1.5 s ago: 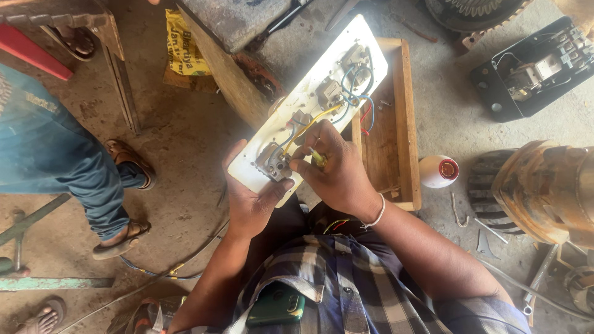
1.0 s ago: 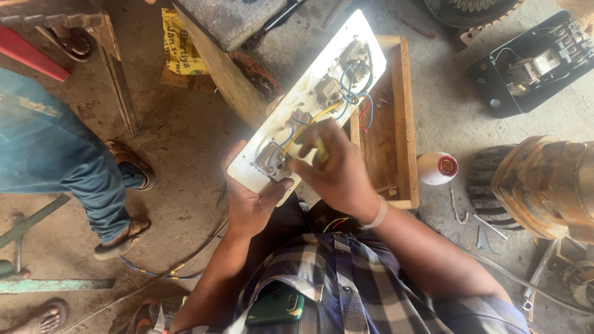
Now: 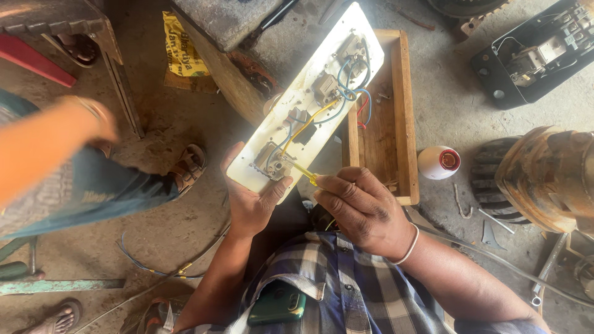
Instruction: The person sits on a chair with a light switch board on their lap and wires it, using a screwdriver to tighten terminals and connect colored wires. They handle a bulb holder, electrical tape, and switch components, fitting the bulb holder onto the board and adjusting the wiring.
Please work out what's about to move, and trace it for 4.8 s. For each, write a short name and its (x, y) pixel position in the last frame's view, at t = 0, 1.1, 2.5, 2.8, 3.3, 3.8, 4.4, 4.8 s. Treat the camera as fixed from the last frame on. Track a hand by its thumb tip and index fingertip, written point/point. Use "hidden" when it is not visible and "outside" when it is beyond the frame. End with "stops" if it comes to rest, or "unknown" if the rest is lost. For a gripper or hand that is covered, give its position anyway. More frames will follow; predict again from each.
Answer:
white switch board with bulb holder and wires: (305, 102) (312, 104) (314, 105) (315, 104) (315, 104) (315, 115) stops
yellow tester screwdriver: (311, 176) (314, 174) (317, 169) (326, 168) (322, 165) (319, 170) (326, 173) hidden
left hand: (286, 181)/(243, 146) (294, 180)/(247, 149) (301, 180)/(256, 152) (305, 178)/(259, 149) (306, 178)/(263, 148) (279, 166)/(281, 145) (289, 164)/(288, 142) (294, 167)/(287, 149)
right hand: (332, 208)/(320, 190) (324, 199)/(329, 182) (334, 186)/(336, 176) (336, 178)/(338, 161) (340, 179)/(340, 167) (343, 186)/(343, 180) (333, 186)/(326, 174) (329, 195)/(332, 185)

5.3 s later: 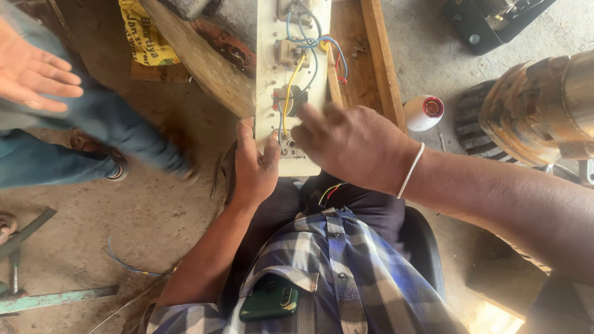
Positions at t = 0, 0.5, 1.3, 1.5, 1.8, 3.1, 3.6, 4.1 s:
white switch board with bulb holder and wires: (292, 82) (293, 81) (291, 72) (307, 57) (349, 52) (359, 20) (377, 33) (385, 35)
yellow tester screwdriver: hidden hidden (325, 129) (414, 74) (407, 56) (347, 51) (386, 67) (372, 77)
left hand: (276, 138)/(264, 119) (280, 139)/(267, 122) (279, 136)/(265, 119) (284, 124)/(267, 103) (305, 102)/(299, 75) (338, 100)/(332, 63) (350, 96)/(348, 65) (355, 91)/(355, 77)
right hand: (320, 144)/(321, 136) (317, 144)/(320, 137) (338, 139)/(335, 125) (412, 90)/(414, 63) (397, 69)/(409, 51) (345, 82)/(353, 69) (366, 84)/(367, 64) (357, 88)/(365, 72)

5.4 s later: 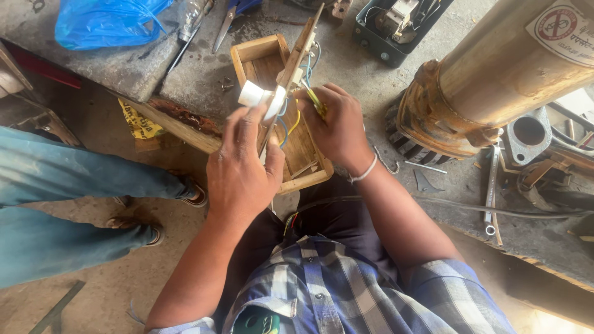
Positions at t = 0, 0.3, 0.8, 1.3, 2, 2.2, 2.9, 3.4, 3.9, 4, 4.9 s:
white switch board with bulb holder and wires: (286, 85) (285, 85) (284, 86) (286, 88) (286, 88) (285, 88) (289, 88) (261, 96) (269, 93) (268, 90) (283, 122)
yellow tester screwdriver: (315, 99) (294, 92) (299, 93) (303, 100) (291, 96) (303, 87) (347, 69) (327, 75) (307, 82) (304, 81) (291, 71)
left hand: (273, 143)/(260, 102) (264, 144)/(255, 77) (274, 128)/(269, 87) (273, 127)/(274, 100) (273, 127)/(271, 93) (277, 126)/(271, 91) (268, 126)/(272, 92) (244, 105)/(275, 93) (229, 83)/(228, 73) (246, 105)/(240, 100) (266, 138)/(267, 128)
right hand: (300, 105)/(300, 99) (284, 97)/(292, 100) (290, 103)/(297, 102) (291, 105)/(296, 102) (288, 103)/(296, 108) (290, 104)/(298, 104) (320, 73)/(327, 62) (313, 121)/(310, 55) (288, 122)/(293, 67) (282, 117)/(295, 68) (294, 84)/(293, 58)

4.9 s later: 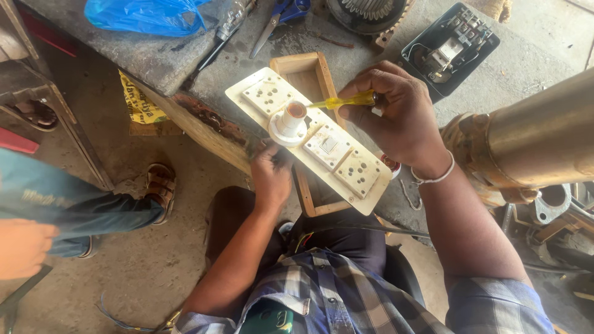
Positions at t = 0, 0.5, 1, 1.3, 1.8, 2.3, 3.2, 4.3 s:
white switch board with bulb holder and wires: (309, 139) (308, 144) (307, 154) (306, 156) (305, 155) (303, 153) (305, 148) (281, 145)
yellow tester screwdriver: (343, 101) (343, 107) (316, 123) (313, 126) (305, 130) (304, 127) (306, 126) hidden
left hand: (289, 153)/(291, 142) (294, 160)/(295, 144) (296, 177)/(298, 159) (303, 177)/(299, 160) (301, 177)/(299, 160) (300, 175)/(300, 158) (299, 170)/(297, 166) (276, 180)/(275, 176)
right hand: (344, 113)/(349, 90) (325, 112)/(345, 77) (306, 141)/(312, 100) (313, 144)/(316, 103) (309, 150)/(304, 121) (305, 139)/(303, 109) (321, 114)/(313, 96) (303, 138)/(286, 108)

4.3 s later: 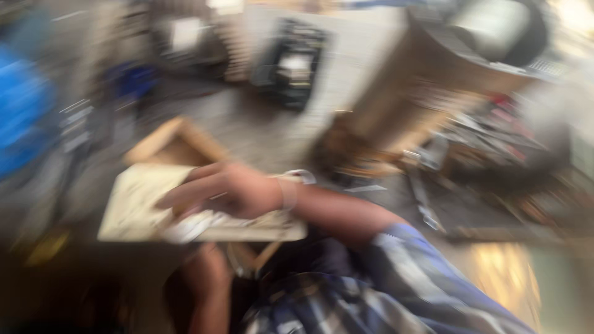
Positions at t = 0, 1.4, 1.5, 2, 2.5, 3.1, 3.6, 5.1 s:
white switch board with bulb holder and wires: (202, 206) (217, 209) (214, 209) (218, 207) (213, 204) (212, 179) (206, 180) (215, 166)
yellow tester screwdriver: hidden (187, 199) (186, 202) (183, 197) (195, 187) (190, 148) (194, 137) (254, 155)
left hand: (215, 242)/(213, 238) (216, 219)/(192, 205) (218, 221)/(193, 206) (214, 217)/(189, 204) (213, 217)/(190, 203) (207, 196)/(191, 192) (208, 195)/(194, 179) (207, 168)/(210, 161)
right hand: (199, 214)/(162, 199) (193, 206)/(171, 187) (190, 208)/(169, 189) (191, 204)/(167, 192) (200, 187)/(174, 169) (183, 150)/(166, 110) (182, 135)/(164, 96) (250, 192)/(230, 157)

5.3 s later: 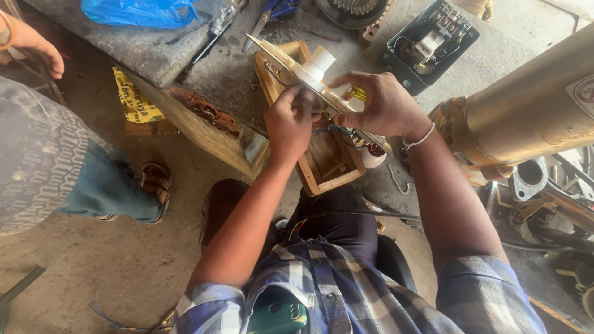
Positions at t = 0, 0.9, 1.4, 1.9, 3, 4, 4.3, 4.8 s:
white switch board with bulb holder and wires: (318, 93) (318, 89) (317, 90) (316, 91) (313, 95) (317, 91) (312, 83) (318, 85)
left hand: (309, 94)/(310, 87) (303, 92)/(313, 100) (299, 89)/(311, 93) (299, 89)/(312, 99) (294, 91)/(309, 102) (311, 98)/(308, 88) (311, 86)/(306, 89) (311, 89)/(312, 85)
right hand: (334, 127)/(333, 86) (334, 120)/(323, 79) (333, 119)/(322, 78) (333, 122)/(321, 79) (334, 123)/(320, 82) (336, 117)/(322, 81) (339, 111)/(324, 80) (339, 108)/(322, 80)

